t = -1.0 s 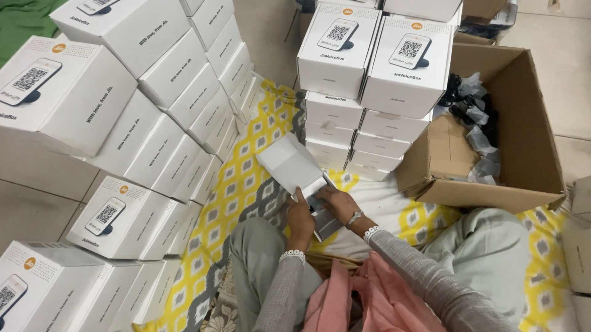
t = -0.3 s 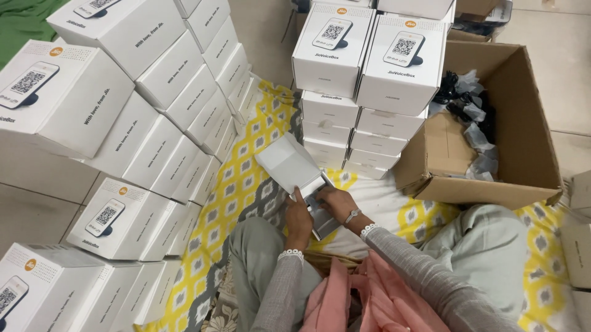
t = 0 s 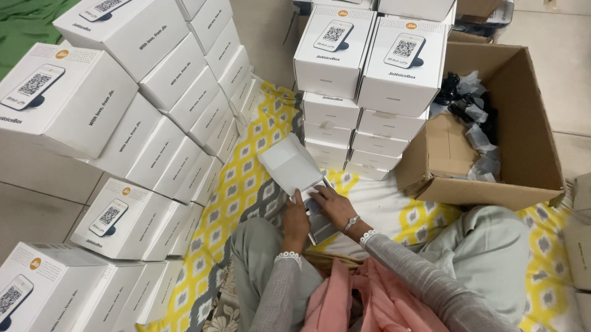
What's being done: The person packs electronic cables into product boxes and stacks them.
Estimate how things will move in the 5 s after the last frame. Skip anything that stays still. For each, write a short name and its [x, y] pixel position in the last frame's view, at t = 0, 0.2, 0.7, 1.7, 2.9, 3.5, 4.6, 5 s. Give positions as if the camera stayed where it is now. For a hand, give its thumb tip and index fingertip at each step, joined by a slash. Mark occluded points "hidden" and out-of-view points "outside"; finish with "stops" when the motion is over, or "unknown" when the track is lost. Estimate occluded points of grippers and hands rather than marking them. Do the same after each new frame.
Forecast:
white JioVoiceBox product box: [308, 194] [307, 194] [306, 194] [305, 196] [307, 196] [308, 198] [337, 198] [338, 206]
left hand: [303, 214]/[295, 188] [304, 218]/[295, 191] [306, 215]/[302, 196] [313, 215]/[302, 198] [316, 210]/[300, 211] [297, 195]/[276, 193] [306, 186]/[306, 176] [301, 182]/[308, 177]
right hand: [321, 213]/[313, 194] [320, 215]/[310, 197] [318, 206]/[312, 198] [319, 227]/[312, 201] [317, 204]/[317, 196] [326, 217]/[322, 182] [369, 218]/[360, 211] [370, 201]/[365, 191]

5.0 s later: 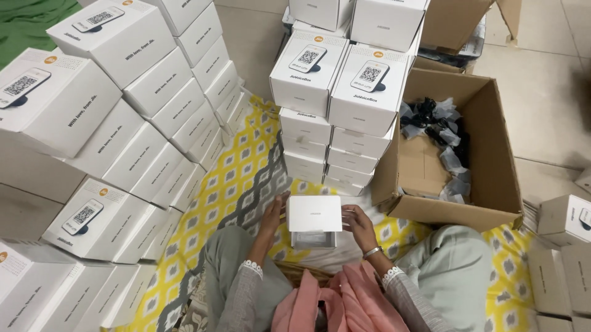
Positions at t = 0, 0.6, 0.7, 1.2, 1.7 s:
white JioVoiceBox product box: [315, 221] [316, 232] [315, 234] [317, 207] [313, 201]
left hand: [279, 196]/[288, 192] [308, 217]/[287, 211] [308, 224]/[291, 222] [286, 187]/[301, 189] [292, 180]/[299, 181]
right hand: [348, 218]/[343, 208] [335, 216]/[337, 212] [329, 229]/[336, 221] [340, 191]/[333, 194] [331, 177]/[321, 185]

